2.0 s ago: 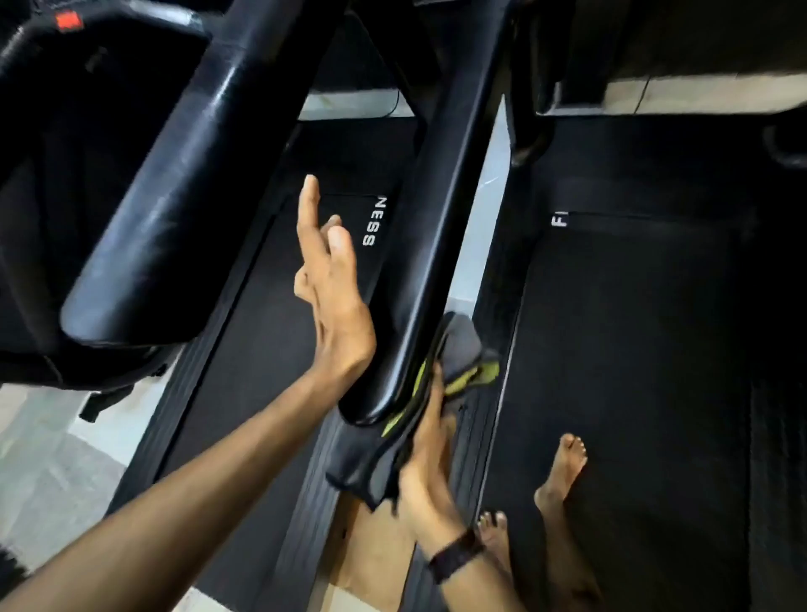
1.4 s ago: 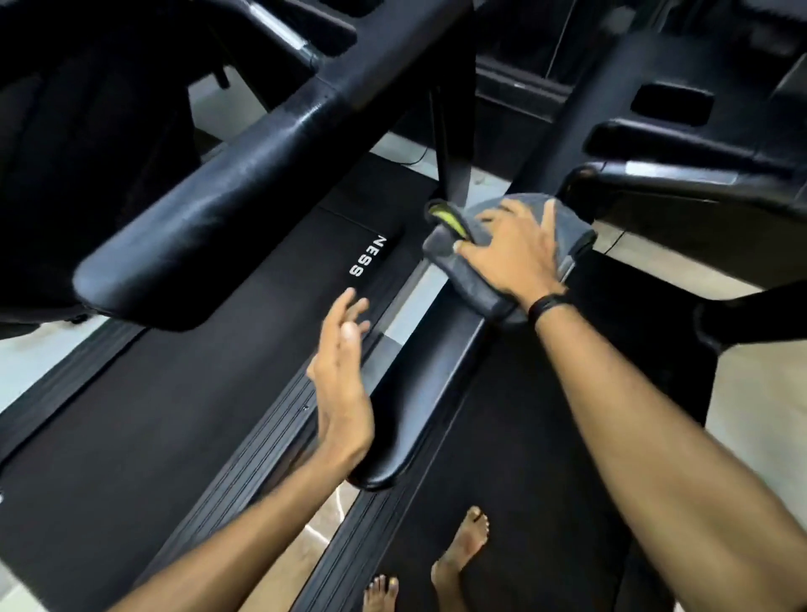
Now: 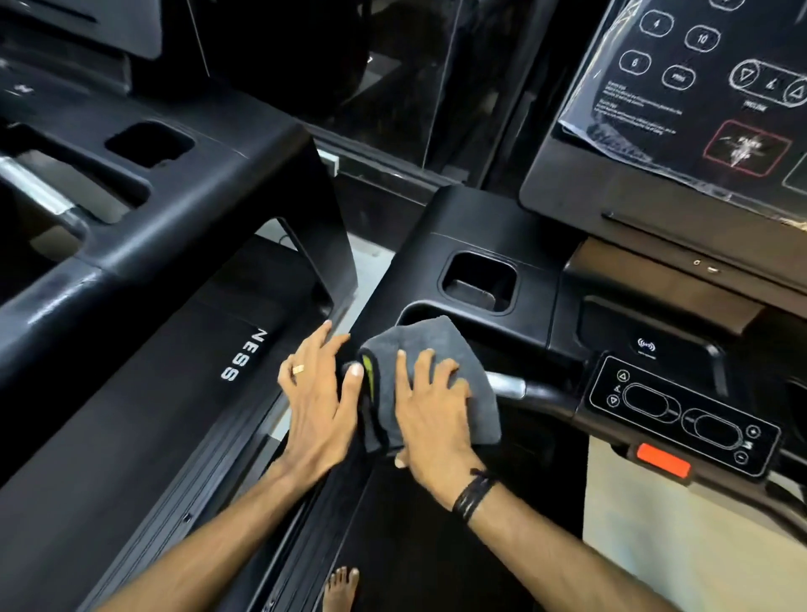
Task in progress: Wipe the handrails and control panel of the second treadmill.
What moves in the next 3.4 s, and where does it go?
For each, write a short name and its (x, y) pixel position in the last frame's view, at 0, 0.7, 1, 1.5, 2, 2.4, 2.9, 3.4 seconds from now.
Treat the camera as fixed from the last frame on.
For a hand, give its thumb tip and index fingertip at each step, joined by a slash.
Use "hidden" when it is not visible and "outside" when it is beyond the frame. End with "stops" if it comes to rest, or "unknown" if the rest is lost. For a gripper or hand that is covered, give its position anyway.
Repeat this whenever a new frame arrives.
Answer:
grey and yellow cleaning cloth: (429, 379) (427, 370) (442, 373) (486, 385) (622, 452) outside outside outside
left hand: (351, 363)/(347, 335) (374, 341)/(377, 317) (389, 350)/(389, 320) (456, 353)/(456, 323) (622, 407)/(626, 373) outside outside outside
right hand: (397, 432)/(408, 341) (405, 391)/(421, 363) (429, 398)/(443, 367) (498, 416)/(508, 364) (646, 496)/(642, 433) outside outside outside

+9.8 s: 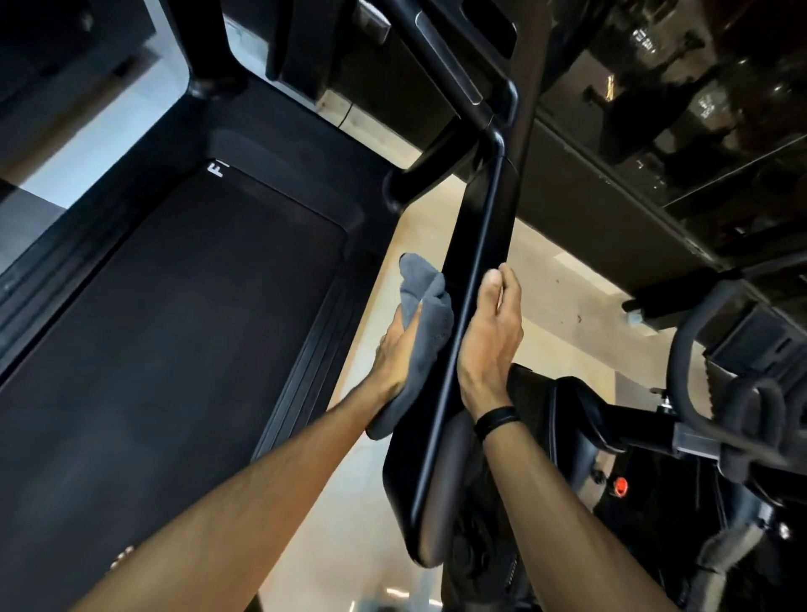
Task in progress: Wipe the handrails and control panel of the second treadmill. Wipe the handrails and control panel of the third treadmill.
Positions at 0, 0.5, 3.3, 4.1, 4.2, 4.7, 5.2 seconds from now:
grey and yellow cleaning cloth: (419, 341) (433, 351) (397, 492) (169, 473) outside hidden hidden
left hand: (430, 318)/(412, 307) (436, 334)/(431, 314) (398, 416)/(413, 449) (230, 370)/(256, 382) (111, 365)/(143, 372) unknown
right hand: (493, 273)/(501, 261) (474, 278)/(481, 258) (499, 310)/(498, 290) (250, 499)/(201, 340) (39, 509)/(38, 376) unknown

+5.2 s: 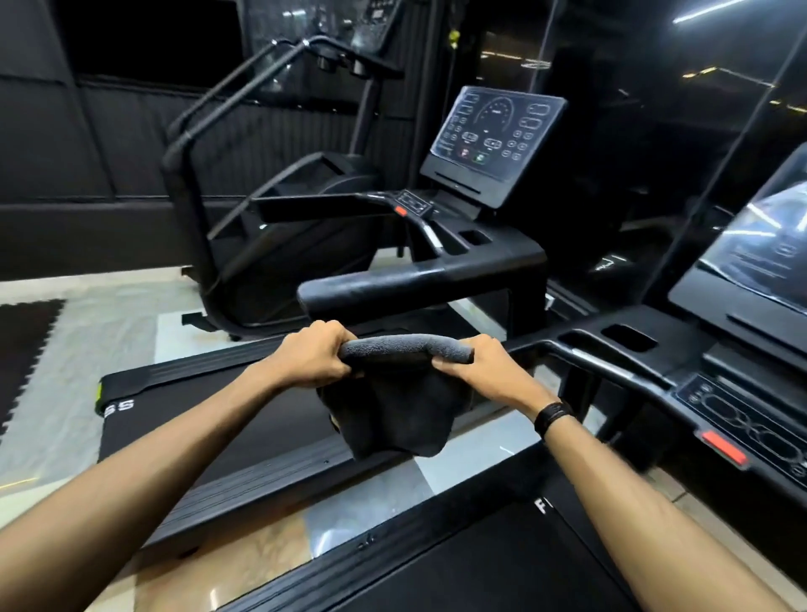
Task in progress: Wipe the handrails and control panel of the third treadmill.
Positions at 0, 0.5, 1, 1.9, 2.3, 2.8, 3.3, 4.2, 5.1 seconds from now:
grey and yellow cleaning cloth: (398, 391) (298, 302) (285, 274) (372, 246) (322, 272) (330, 283) (328, 280) (352, 314) (363, 317)
left hand: (358, 374)/(360, 365) (281, 276)/(258, 278) (272, 256)/(265, 250) (352, 238)/(365, 239) (318, 260)/(329, 259) (321, 270)/(335, 269) (326, 269)/(337, 267) (356, 268)/(364, 275) (355, 264)/(362, 279)
right hand: (432, 364)/(435, 370) (321, 276)/(331, 273) (315, 257)/(310, 254) (361, 256)/(373, 259) (296, 261)/(311, 276) (319, 270)/(350, 275) (325, 268)/(346, 279) (354, 297)/(364, 322) (368, 308)/(370, 324)

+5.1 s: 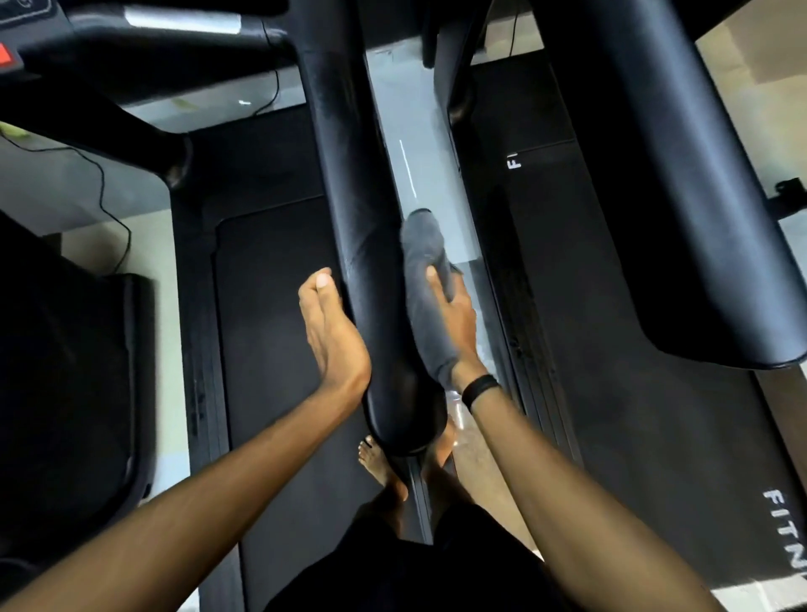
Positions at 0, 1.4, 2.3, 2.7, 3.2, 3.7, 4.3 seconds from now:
grey and yellow cleaning cloth: (429, 297) (391, 334) (436, 297) (416, 222) (401, 208) (402, 313) (413, 306)
left hand: (320, 277)/(332, 271) (281, 230)/(300, 227) (348, 97)/(356, 83) (348, 97)/(356, 88) (345, 100)/(351, 93) (332, 235)/(335, 207) (405, 260)/(395, 214)
right hand: (428, 281)/(431, 285) (349, 275)/(402, 258) (472, 254)/(489, 280) (405, 177)/(412, 206) (395, 178)/(409, 199) (364, 284)/(396, 280) (409, 270)/(417, 274)

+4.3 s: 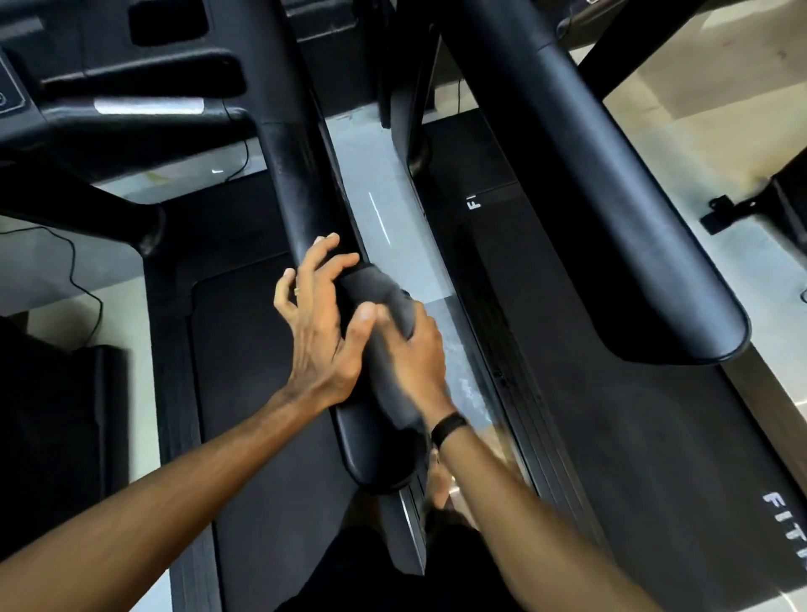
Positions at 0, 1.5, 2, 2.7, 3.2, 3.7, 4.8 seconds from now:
grey and yellow cleaning cloth: (383, 341) (361, 313) (361, 252) (364, 234) (339, 169) (312, 167) (304, 134)
left hand: (366, 296)/(355, 256) (252, 102)/(269, 94) (273, 100)/(288, 95) (269, 68)/(282, 81) (282, 64)/(293, 81) (309, 59)/(314, 79) (296, 40)/(315, 59)
right hand: (375, 306)/(384, 310) (341, 261)/(376, 278) (358, 210)/(367, 237) (346, 195)/(367, 227) (333, 137)/(340, 165) (300, 115)/(327, 141) (289, 77)/(321, 116)

